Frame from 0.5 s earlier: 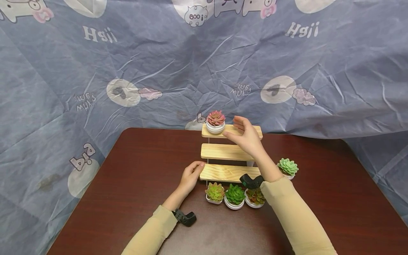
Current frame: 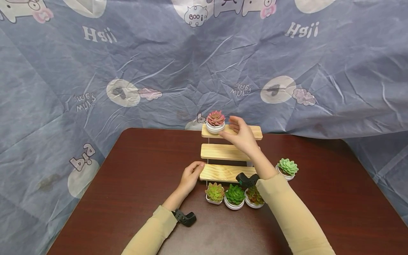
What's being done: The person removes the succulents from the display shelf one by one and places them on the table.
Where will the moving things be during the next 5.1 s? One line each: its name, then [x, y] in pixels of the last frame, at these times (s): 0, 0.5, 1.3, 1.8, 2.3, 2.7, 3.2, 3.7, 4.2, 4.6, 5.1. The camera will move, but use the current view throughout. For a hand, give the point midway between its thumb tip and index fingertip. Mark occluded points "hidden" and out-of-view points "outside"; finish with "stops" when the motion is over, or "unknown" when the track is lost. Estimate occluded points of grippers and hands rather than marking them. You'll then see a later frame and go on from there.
pink succulent in round white pot: [215, 123] [216, 122] [216, 122] [217, 123] [221, 124] [226, 126] [237, 131] [251, 138] [261, 145] [271, 151] [279, 159]
right hand: [230, 124] [224, 124] [221, 124] [222, 126] [227, 126] [231, 128] [243, 133] [256, 140] [266, 148] [276, 154] [285, 161]

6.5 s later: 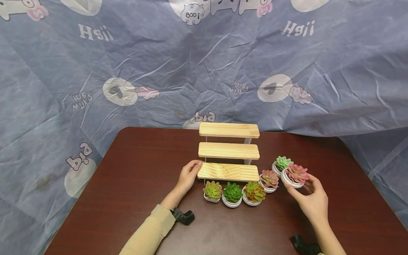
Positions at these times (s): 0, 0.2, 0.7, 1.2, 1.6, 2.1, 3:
pink succulent in round white pot: [295, 176] [296, 179] [295, 183] [292, 185] stops
right hand: [300, 179] [301, 182] [300, 187] [298, 189] [297, 189] [297, 189] [297, 181]

